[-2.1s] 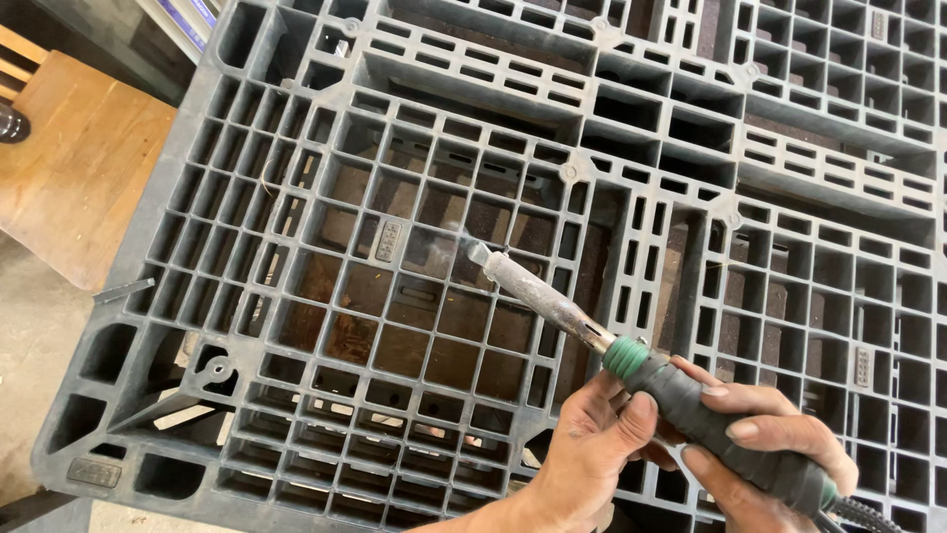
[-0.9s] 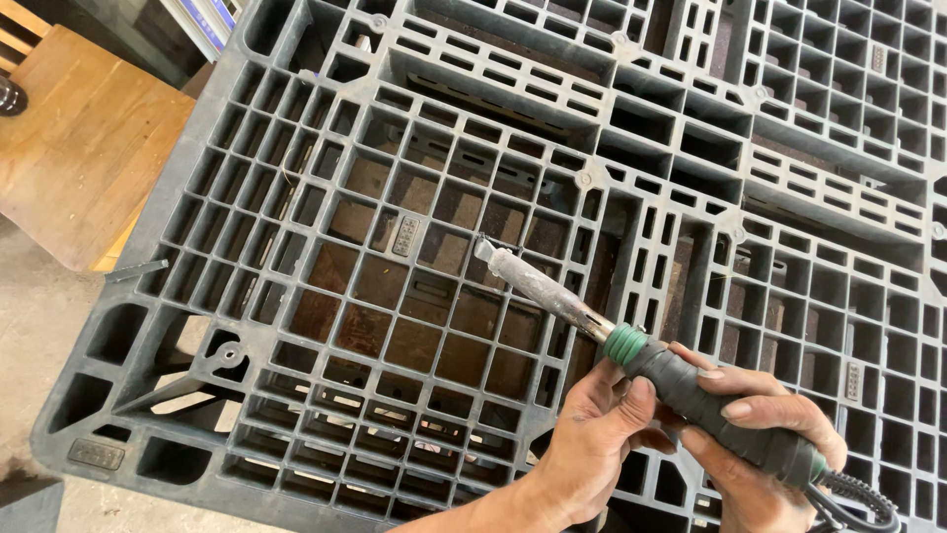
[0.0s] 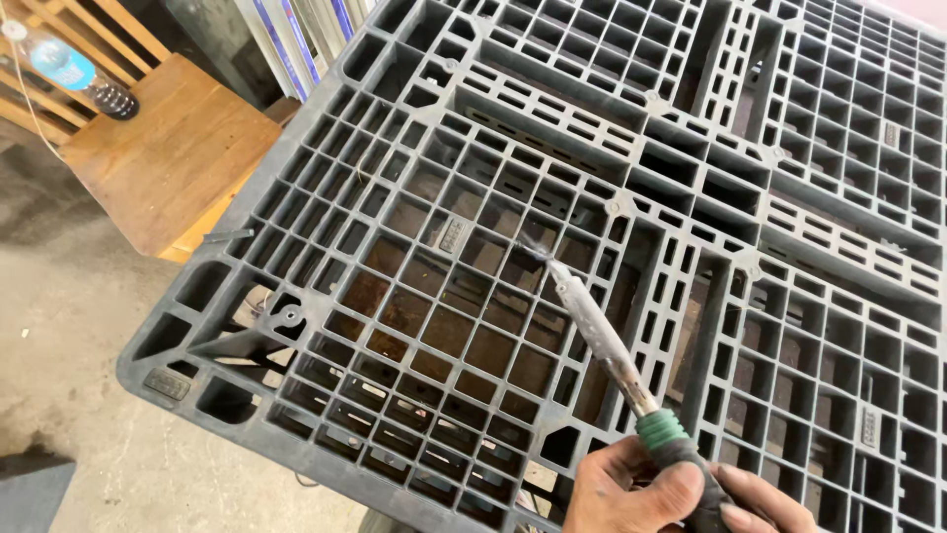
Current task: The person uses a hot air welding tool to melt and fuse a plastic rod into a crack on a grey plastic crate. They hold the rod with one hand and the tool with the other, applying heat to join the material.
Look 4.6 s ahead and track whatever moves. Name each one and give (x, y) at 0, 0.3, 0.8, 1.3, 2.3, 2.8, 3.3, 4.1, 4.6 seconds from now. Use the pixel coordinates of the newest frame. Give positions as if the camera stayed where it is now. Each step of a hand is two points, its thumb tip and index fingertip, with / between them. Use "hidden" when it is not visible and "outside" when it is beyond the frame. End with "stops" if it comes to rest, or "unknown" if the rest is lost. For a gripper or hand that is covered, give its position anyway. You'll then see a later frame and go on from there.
green and black welding tool: (654, 423) (640, 419) (622, 426) (623, 426) (626, 422) (640, 439) (630, 420) (637, 423) (650, 427)
left hand: (687, 474)/(689, 467) (655, 454)/(673, 457) (625, 454)/(644, 464) (626, 457)/(646, 460) (631, 453)/(653, 459) (647, 476)/(673, 492) (633, 450)/(661, 470) (644, 455)/(671, 472) (659, 461)/(687, 475)
right hand: (733, 495)/(719, 469) (700, 517)/(708, 471) (623, 503)/(679, 484) (615, 507)/(680, 487) (623, 503)/(687, 482) (647, 529)/(708, 503) (630, 498)/(691, 475) (637, 505)/(698, 484) (650, 514)/(716, 494)

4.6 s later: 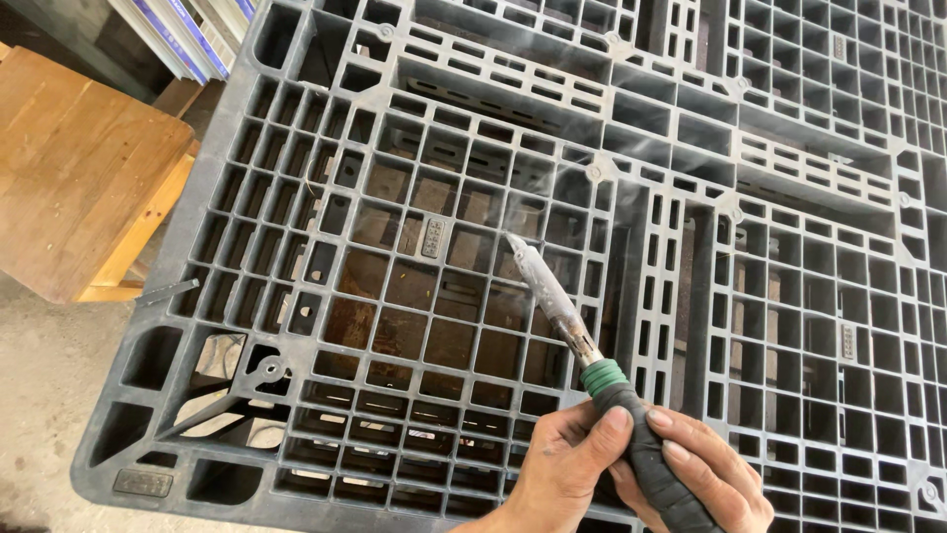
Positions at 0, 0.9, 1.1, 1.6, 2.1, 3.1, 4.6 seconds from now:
green and black welding tool: (604, 381) (601, 378) (639, 389) (643, 387) (651, 360) (628, 363) (628, 354)
left hand: (615, 416)/(643, 420) (617, 414)/(643, 419) (658, 446)/(678, 429) (677, 429)/(677, 407) (668, 397)/(684, 388) (643, 395)/(654, 395) (638, 383)/(660, 384)
right hand: (612, 465)/(672, 439) (616, 461)/(676, 439) (673, 467)/(717, 439) (694, 474)/(728, 441) (767, 469)/(747, 405) (712, 462)/(707, 415) (722, 448)/(720, 389)

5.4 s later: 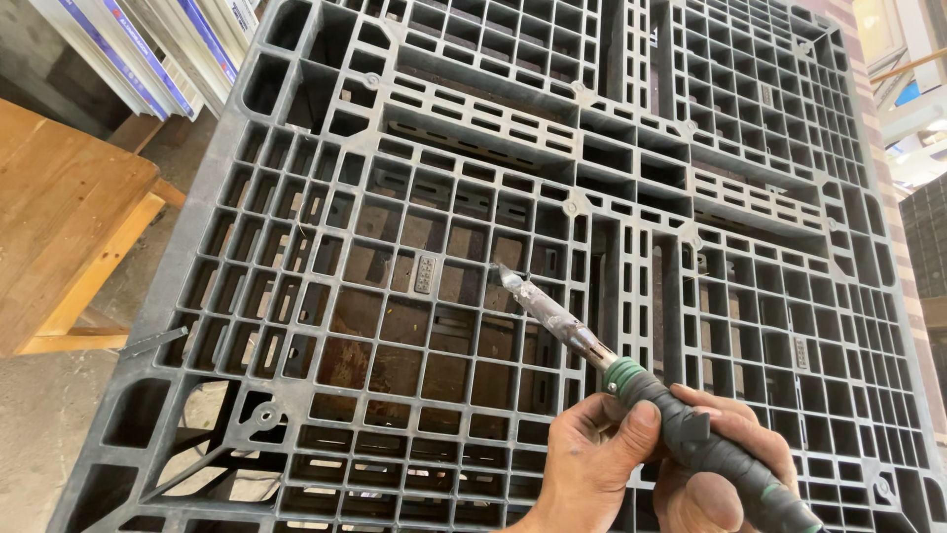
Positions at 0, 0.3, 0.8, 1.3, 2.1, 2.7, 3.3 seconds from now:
green and black welding tool: (630, 382) (634, 382) (647, 383) (731, 382) (675, 236) (641, 255) (635, 243)
black power cord: hidden hidden hidden hidden (733, 421) (580, 393) (566, 359)
left hand: (641, 409)/(656, 412) (643, 409)/(658, 412) (666, 414)/(680, 413) (785, 460)/(774, 424) outside outside outside
right hand: (711, 466)/(711, 414) (712, 467)/(717, 413) (753, 478)/(749, 424) (796, 421)/(870, 417) (853, 173)/(786, 200) (784, 184)/(795, 165) (752, 153)/(765, 143)

